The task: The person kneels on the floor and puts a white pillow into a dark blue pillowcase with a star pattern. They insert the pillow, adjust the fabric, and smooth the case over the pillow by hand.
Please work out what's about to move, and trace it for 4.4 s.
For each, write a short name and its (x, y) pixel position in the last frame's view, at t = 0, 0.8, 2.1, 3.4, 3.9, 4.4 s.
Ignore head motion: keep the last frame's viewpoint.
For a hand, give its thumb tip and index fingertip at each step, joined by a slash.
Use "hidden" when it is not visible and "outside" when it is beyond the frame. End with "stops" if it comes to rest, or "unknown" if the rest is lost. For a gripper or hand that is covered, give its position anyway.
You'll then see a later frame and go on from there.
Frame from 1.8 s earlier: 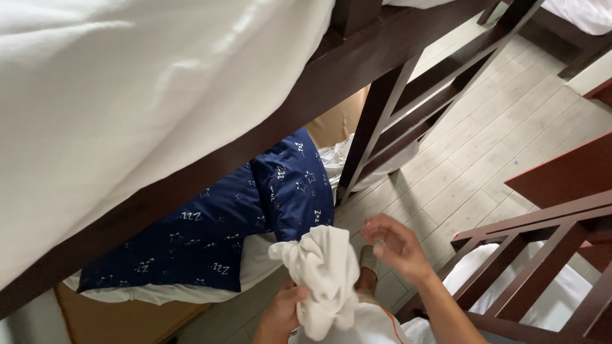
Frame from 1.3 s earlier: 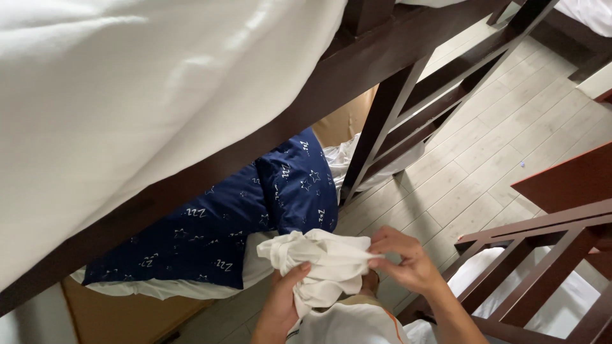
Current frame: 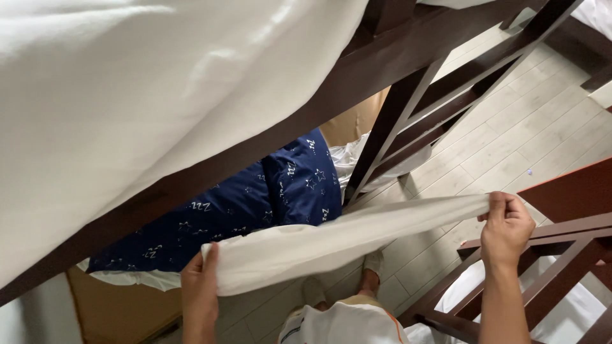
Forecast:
white pillowcase: (339, 239) (321, 254) (344, 249) (319, 275) (322, 270) (333, 262)
left hand: (215, 249)/(220, 249) (338, 265)/(340, 229) (272, 269)/(271, 250) (317, 255)/(312, 242) (330, 263)/(325, 248) (331, 258)/(329, 249)
right hand: (495, 192)/(487, 198) (358, 265)/(354, 238) (418, 222)/(412, 208) (322, 272)/(321, 260) (337, 250)/(336, 258) (340, 249)/(343, 257)

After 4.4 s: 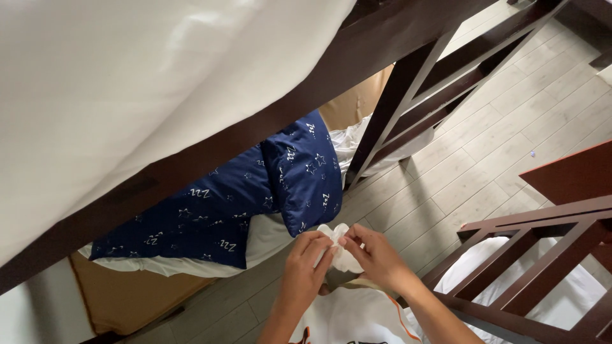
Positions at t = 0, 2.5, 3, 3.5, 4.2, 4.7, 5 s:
white pillowcase: (337, 255) (321, 236) (331, 232) (319, 252) (320, 239) (323, 238) (321, 232)
right hand: (344, 242)/(347, 250) (406, 217)/(396, 213) (403, 215)/(402, 206) (394, 234)/(388, 224) (404, 208)/(397, 205) (409, 219)/(400, 204) (411, 214)/(408, 192)

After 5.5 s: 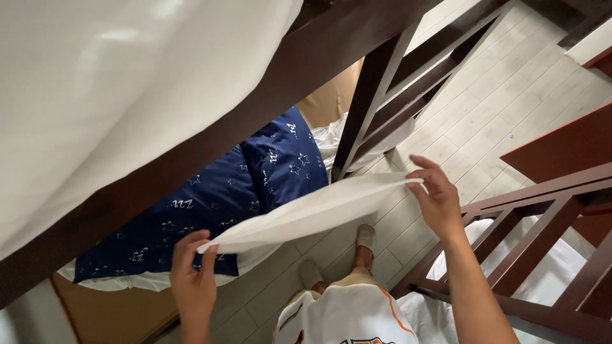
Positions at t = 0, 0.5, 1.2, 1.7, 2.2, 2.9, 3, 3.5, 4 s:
white pillowcase: (314, 212) (374, 276) (339, 288) (306, 288) (336, 274) (336, 256) (350, 253) (372, 261) (358, 246)
right hand: (409, 185)/(407, 179) (520, 263)/(543, 245) (346, 227)/(355, 196) (352, 257)/(338, 235) (388, 249)/(373, 224) (383, 255)/(395, 246) (391, 253)/(402, 233) (384, 262)/(369, 255) (426, 231)/(416, 230)

